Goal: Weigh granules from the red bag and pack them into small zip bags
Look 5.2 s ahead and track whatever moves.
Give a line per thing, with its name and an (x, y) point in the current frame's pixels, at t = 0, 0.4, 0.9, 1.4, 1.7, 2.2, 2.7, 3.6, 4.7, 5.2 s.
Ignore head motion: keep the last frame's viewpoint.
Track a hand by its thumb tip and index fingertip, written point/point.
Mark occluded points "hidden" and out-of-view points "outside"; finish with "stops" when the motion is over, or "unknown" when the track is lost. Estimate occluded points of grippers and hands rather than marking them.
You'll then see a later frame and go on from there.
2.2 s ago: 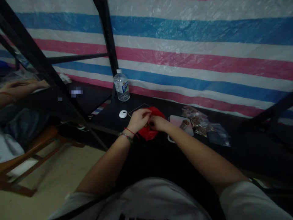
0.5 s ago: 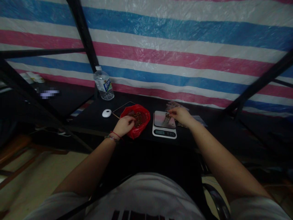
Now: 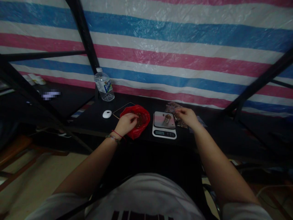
left hand: (137, 119)/(139, 118) (163, 113)/(164, 113) (164, 112)/(164, 113) (169, 112)/(167, 113) (168, 113)/(166, 115) (168, 114)/(167, 114) (167, 113)/(168, 114) (134, 120)/(137, 118) (137, 119)/(137, 118) (158, 119)/(159, 118)
right hand: (176, 112)/(174, 111) (174, 116)/(173, 116) (176, 112)/(175, 114) (175, 115)/(174, 117) (176, 115)/(174, 118) (173, 117)/(172, 119) (175, 117)/(173, 119) (184, 116)/(183, 119) (182, 118)/(180, 119) (182, 117)/(180, 118)

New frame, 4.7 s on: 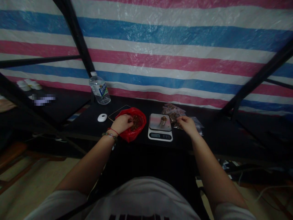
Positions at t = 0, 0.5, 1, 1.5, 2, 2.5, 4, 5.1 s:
small clear zip bag: hidden hidden (193, 123) (194, 130) (156, 123) (148, 132) (148, 137) (143, 132)
left hand: (133, 122)/(133, 122) (153, 122)/(154, 121) (136, 119)/(135, 119) (130, 121)/(132, 120) (157, 138)/(154, 117) (151, 139)/(150, 123) (152, 146)/(153, 129) (150, 138)/(147, 127)
right hand: (178, 120)/(176, 121) (178, 119)/(176, 120) (193, 123)/(193, 121) (199, 130)/(200, 128) (159, 128)/(158, 118) (150, 129)/(149, 135) (148, 140)/(147, 139) (164, 122)/(169, 115)

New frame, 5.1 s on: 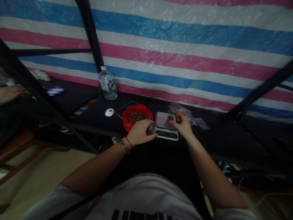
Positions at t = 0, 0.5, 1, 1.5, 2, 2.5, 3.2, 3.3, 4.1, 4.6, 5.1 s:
small clear measuring cup: (170, 120) (171, 118) (153, 116) (148, 117) (149, 115) (149, 113) (165, 111) (168, 114) hidden hidden hidden
small clear zip bag: (151, 129) (146, 122) (143, 119) (141, 119) (141, 118) (143, 117) (133, 113) (131, 113) (123, 115) (125, 116) (127, 117)
left hand: (157, 135)/(155, 124) (152, 127)/(150, 116) (148, 125)/(146, 114) (146, 124)/(143, 114) (146, 123)/(144, 114) (149, 120)/(143, 112) (135, 110)/(133, 103) (128, 106)/(129, 102) (122, 107)/(122, 106) (123, 108)/(124, 108) (125, 109)/(126, 109)
right hand: (170, 121)/(176, 114) (168, 120)/(170, 117) (151, 120)/(152, 114) (148, 122)/(146, 115) (148, 121)/(146, 113) (149, 116)/(146, 109) (162, 115)/(161, 106) (166, 116)/(166, 108) (137, 117)/(134, 115) (137, 124)/(133, 117) (136, 122)/(134, 122)

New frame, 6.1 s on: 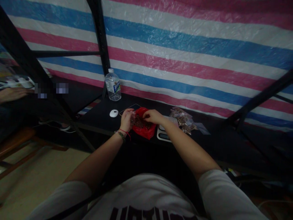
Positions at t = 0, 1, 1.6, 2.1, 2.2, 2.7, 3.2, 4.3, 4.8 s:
right hand: (145, 120)/(142, 119) (172, 118)/(167, 114) (171, 116)/(169, 115) (165, 113)/(161, 113) (158, 116)/(154, 115) (150, 128)/(144, 120) (150, 125)/(145, 122) (171, 115)/(168, 114) (172, 118)/(170, 119)

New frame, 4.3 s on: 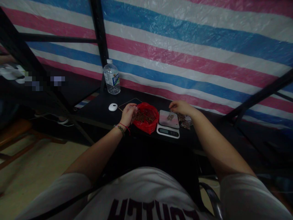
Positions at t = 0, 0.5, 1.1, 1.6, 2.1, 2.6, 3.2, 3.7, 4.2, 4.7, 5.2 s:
small clear zip bag: (135, 113) (135, 113) (147, 114) (172, 123) (185, 123) stops
left hand: (136, 106)/(136, 106) (135, 106)/(135, 106) (150, 115)/(148, 107) (148, 111)/(149, 107) (140, 115)/(143, 114) (139, 115)/(140, 114) (143, 114)/(144, 113) (142, 113)/(141, 112) (140, 113)/(141, 112) (145, 112)/(140, 111) (142, 114)/(142, 113)
right hand: (172, 110)/(169, 109) (172, 114)/(170, 114) (156, 124)/(153, 111) (166, 125)/(165, 116) (180, 123)/(178, 117) (181, 124)/(179, 118) stops

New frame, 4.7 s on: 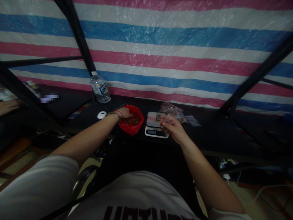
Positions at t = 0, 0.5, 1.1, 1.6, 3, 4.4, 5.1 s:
small clear zip bag: (168, 123) (167, 123) (169, 122) (169, 122) (169, 123) (176, 119) (176, 120)
right hand: (162, 123)/(161, 119) (162, 124)/(160, 120) (164, 123)/(163, 118) (165, 122)/(163, 118) (163, 123)/(162, 119) (172, 119)/(170, 115) (172, 119)/(170, 116)

